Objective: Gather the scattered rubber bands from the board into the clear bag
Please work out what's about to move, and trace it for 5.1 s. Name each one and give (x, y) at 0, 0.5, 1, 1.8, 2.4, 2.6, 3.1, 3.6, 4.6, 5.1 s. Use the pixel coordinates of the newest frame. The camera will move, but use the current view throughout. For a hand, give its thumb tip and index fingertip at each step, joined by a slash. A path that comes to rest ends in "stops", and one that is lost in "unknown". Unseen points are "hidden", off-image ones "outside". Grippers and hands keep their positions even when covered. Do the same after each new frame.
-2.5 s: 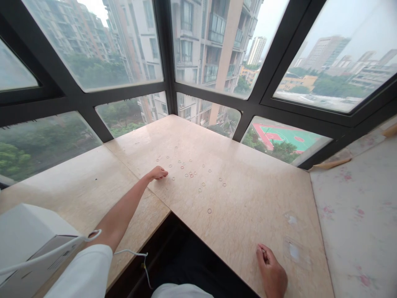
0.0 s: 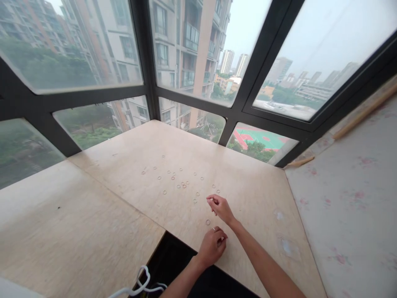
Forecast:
red rubber band: (155, 168) (155, 168) (154, 172) (194, 184) (306, 249) (321, 256) (302, 242) hidden hidden hidden
right hand: (209, 200)/(207, 200) (155, 176)/(156, 172) (155, 176)/(155, 173) (194, 185)/(195, 187) (307, 246)/(305, 250) (323, 253)/(318, 256) (306, 245)/(300, 240) (272, 257)/(265, 250) unknown

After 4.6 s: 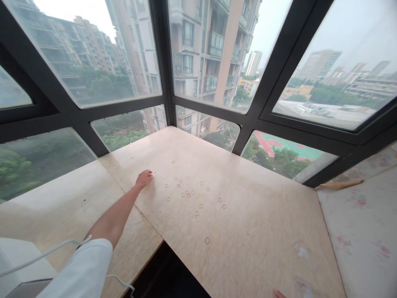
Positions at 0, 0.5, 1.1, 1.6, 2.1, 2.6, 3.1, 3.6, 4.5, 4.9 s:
red rubber band: (153, 176) (154, 177) (185, 180) (261, 232) (312, 280) hidden hidden hidden hidden hidden
red rubber band: (224, 206) (224, 206) (224, 206) (224, 206) (224, 206) (224, 206) (224, 206) (225, 204) (231, 230) (229, 239)
left hand: (152, 177)/(153, 174) (152, 179)/(152, 176) (185, 179)/(181, 176) (265, 230)/(257, 224) (315, 282)/(318, 284) (265, 249)/(264, 249) (243, 269)/(248, 271) (240, 270)/(248, 272) (241, 266)/(246, 268) (240, 267)/(245, 270)

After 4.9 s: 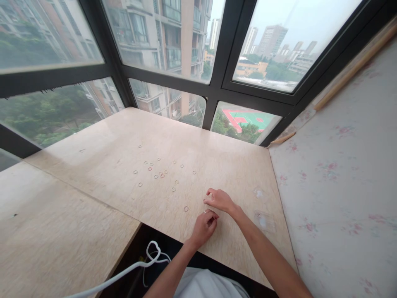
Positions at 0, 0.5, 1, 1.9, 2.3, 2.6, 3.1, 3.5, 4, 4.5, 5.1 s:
red rubber band: (205, 203) (208, 206) (219, 209) (227, 220) (252, 219) (264, 220) hidden hidden hidden hidden hidden
red rubber band: (186, 209) (186, 209) (186, 209) (186, 209) (186, 209) (186, 209) (186, 209) (186, 209) (187, 210) (230, 216) (262, 221)
left hand: (214, 220)/(218, 220) (214, 221)/(219, 220) (217, 211)/(219, 208) (228, 220)/(229, 225) (224, 220)/(225, 224) (226, 226)/(226, 228) (212, 226)/(213, 225) (184, 211)/(187, 203) (187, 210)/(187, 213) (233, 217)/(233, 217) (265, 223)/(266, 221)
right hand: (206, 200)/(207, 196) (210, 205)/(209, 206) (221, 205)/(221, 208) (230, 225)/(226, 218) (256, 222)/(252, 216) (268, 224)/(267, 219) (265, 232)/(261, 229) (253, 236)/(250, 232) (254, 238)/(249, 234) (255, 237)/(249, 234) (260, 234)/(253, 232)

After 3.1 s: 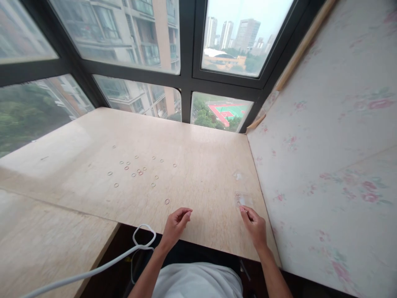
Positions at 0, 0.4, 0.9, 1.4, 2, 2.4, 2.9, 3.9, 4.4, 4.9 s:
red rubber band: (167, 201) (167, 201) (168, 204) (210, 201) (241, 201) hidden hidden hidden hidden hidden
red rubber band: (175, 166) (175, 166) (175, 166) (175, 166) (175, 166) (175, 166) (175, 166) (180, 172) (218, 193) (243, 199)
left hand: (190, 213)/(192, 212) (163, 205)/(166, 197) (166, 203)/(167, 206) (210, 201)/(211, 202) (242, 202)/(243, 200) (219, 196)/(221, 194) (200, 199)/(204, 199) (199, 201)/(204, 199) (200, 199)/(203, 198) (200, 198)/(203, 198)
right hand: (241, 210)/(239, 208) (232, 215)/(230, 214) (232, 217)/(229, 215) (233, 217)/(228, 215) (237, 212)/(232, 212) (238, 212)/(233, 211) (196, 186)/(194, 182) (179, 171)/(180, 172) (217, 190)/(218, 194) (242, 199)/(241, 198)

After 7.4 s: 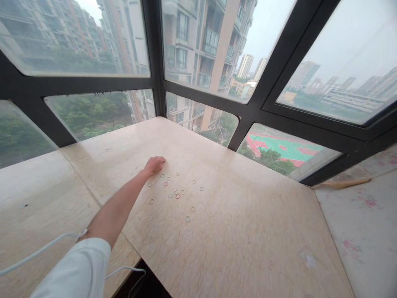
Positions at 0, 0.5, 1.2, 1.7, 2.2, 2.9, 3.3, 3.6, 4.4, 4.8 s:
thin dark rubber band: (165, 162) (174, 168) (176, 171) stops
red rubber band: (176, 192) (176, 192) (179, 192) (178, 193) (206, 200) outside hidden hidden hidden hidden
red rubber band: (178, 196) (178, 196) (178, 196) (178, 196) (178, 196) (178, 196) (178, 196) (178, 196) (178, 196) (183, 203)
left hand: (163, 163)/(166, 164) (174, 167)/(175, 166) (177, 193)/(177, 193) (176, 194)/(176, 195) (207, 203)/(204, 201) outside (297, 280)/(301, 280) (248, 263)/(252, 264) (232, 284)/(236, 285) (230, 282)/(231, 287)

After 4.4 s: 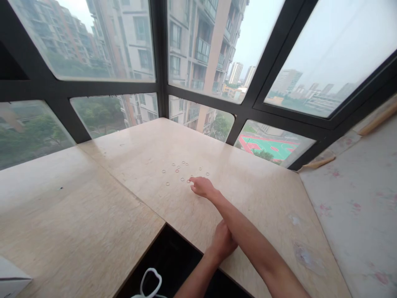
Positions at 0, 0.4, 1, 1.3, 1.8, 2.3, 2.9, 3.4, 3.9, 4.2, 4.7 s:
red rubber band: (189, 181) (193, 185) (237, 205) (299, 243) (307, 253) hidden hidden hidden hidden hidden hidden
red rubber band: (177, 171) (177, 171) (177, 171) (177, 171) (177, 171) (177, 171) (177, 171) (178, 176) (232, 190) (284, 218) (312, 252)
left hand: (239, 231)/(241, 231) (236, 232)/(238, 234) (238, 227)/(242, 228) (241, 227)/(243, 228) (242, 226)/(244, 227) (214, 197)/(214, 197) (179, 170)/(178, 171) (179, 176)/(177, 176) (237, 191)/(233, 189) (286, 217)/(284, 219) (315, 253)/(317, 253)
right hand: (193, 186)/(190, 182) (196, 190)/(195, 190) (238, 207)/(239, 208) (300, 241)/(299, 243) (313, 259)/(306, 254) (292, 265)/(286, 260) (282, 265)/(279, 259) unknown

